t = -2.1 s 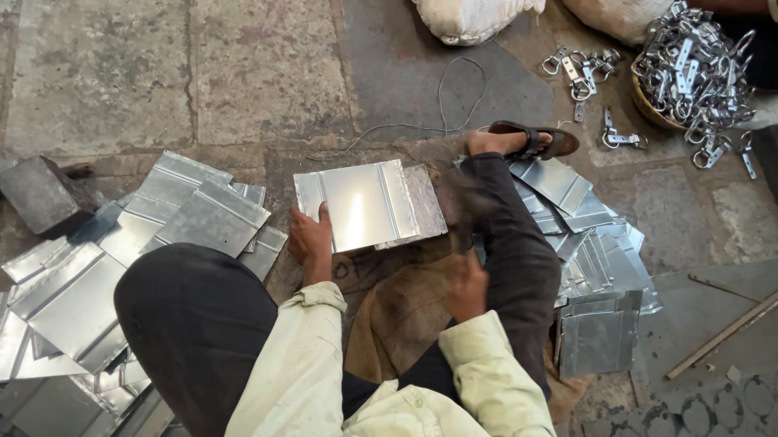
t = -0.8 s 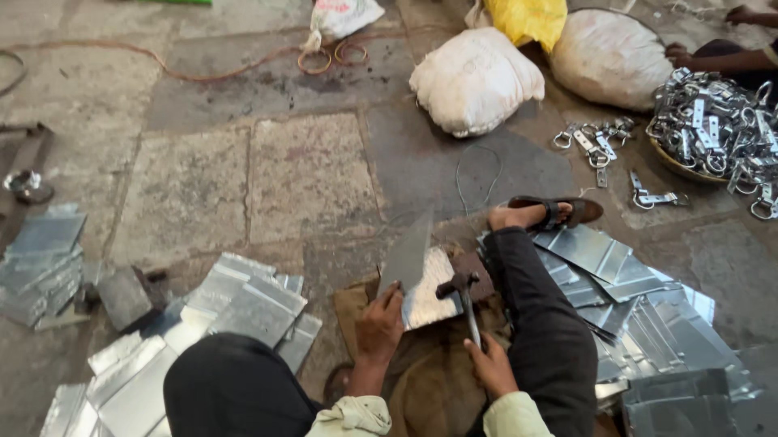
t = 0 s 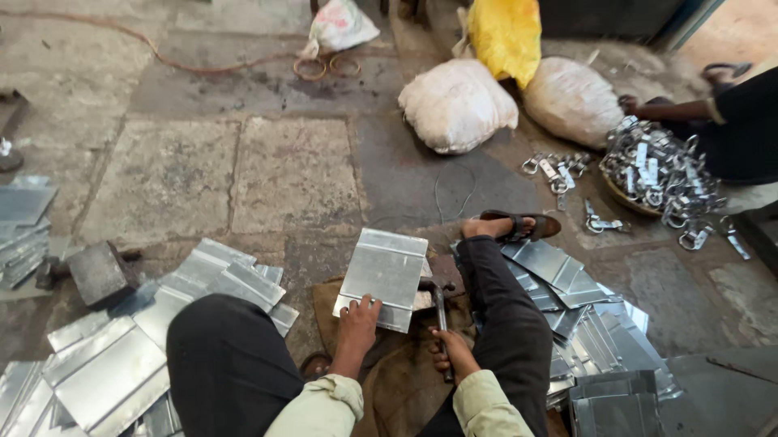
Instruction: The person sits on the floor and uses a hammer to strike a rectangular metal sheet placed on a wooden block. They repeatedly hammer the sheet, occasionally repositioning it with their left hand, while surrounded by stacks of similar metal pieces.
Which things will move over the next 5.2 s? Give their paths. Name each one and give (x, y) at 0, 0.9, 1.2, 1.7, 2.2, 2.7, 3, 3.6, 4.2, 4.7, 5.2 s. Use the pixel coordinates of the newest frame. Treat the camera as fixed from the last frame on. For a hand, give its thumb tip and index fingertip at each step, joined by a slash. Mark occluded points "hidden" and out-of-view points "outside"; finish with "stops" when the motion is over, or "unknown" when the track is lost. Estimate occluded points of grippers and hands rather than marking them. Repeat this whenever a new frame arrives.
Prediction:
ribbed rectangular metal sheet: (382, 278) (439, 219) (439, 219) (406, 229) (389, 225) (378, 247) (360, 227) (360, 237) stops
hammer: (440, 316) (458, 270) (465, 254) (449, 270) (443, 248) (431, 238) (420, 241) (398, 246) (422, 243) (391, 228) (388, 245)

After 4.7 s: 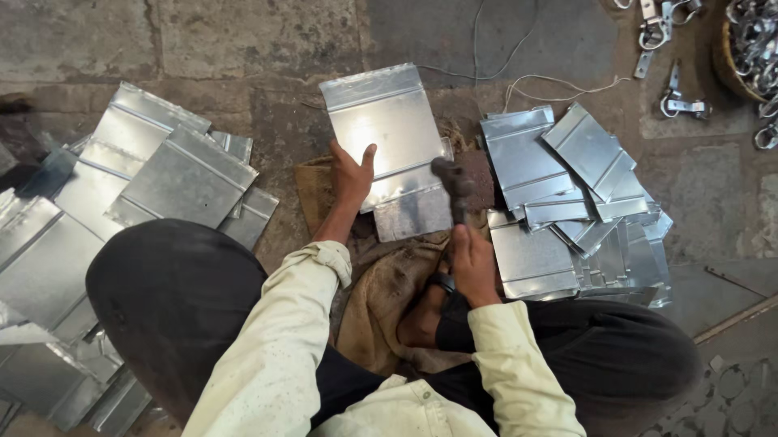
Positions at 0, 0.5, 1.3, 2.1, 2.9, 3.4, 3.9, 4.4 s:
ribbed rectangular metal sheet: (385, 135) (381, 131) (382, 137) (382, 142) (387, 141) (388, 145) (373, 149) (406, 212)
hammer: (457, 206) (439, 210) (435, 218) (413, 223) (394, 227) (390, 233) (469, 245) (565, 265)
left hand: (375, 146)/(334, 136) (372, 147)/(336, 137) (374, 149)/(333, 137) (376, 152)/(340, 142) (377, 149)/(337, 140) (375, 153)/(340, 146) (354, 155)/(323, 148) (450, 280)/(429, 265)
right hand: (459, 228)/(453, 246) (454, 227)/(447, 248) (451, 228)/(447, 253) (435, 235)/(435, 247) (421, 244)/(423, 247) (419, 248)/(421, 257) (456, 242)/(456, 246) (499, 232)/(493, 231)

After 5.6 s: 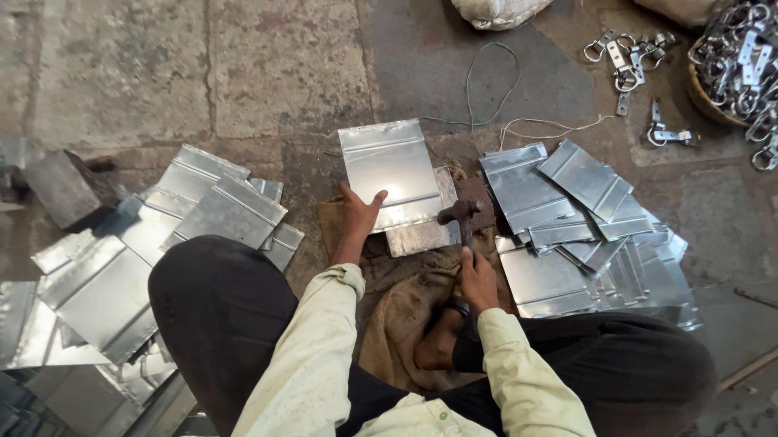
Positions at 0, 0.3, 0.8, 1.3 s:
ribbed rectangular metal sheet: (390, 174) (390, 167) (390, 167) (393, 158)
hammer: (466, 233) (490, 216) (490, 216) (453, 216)
right hand: (464, 250)/(463, 262) (476, 239)/(479, 238) (472, 235)/(477, 232) (453, 234)/(460, 231)

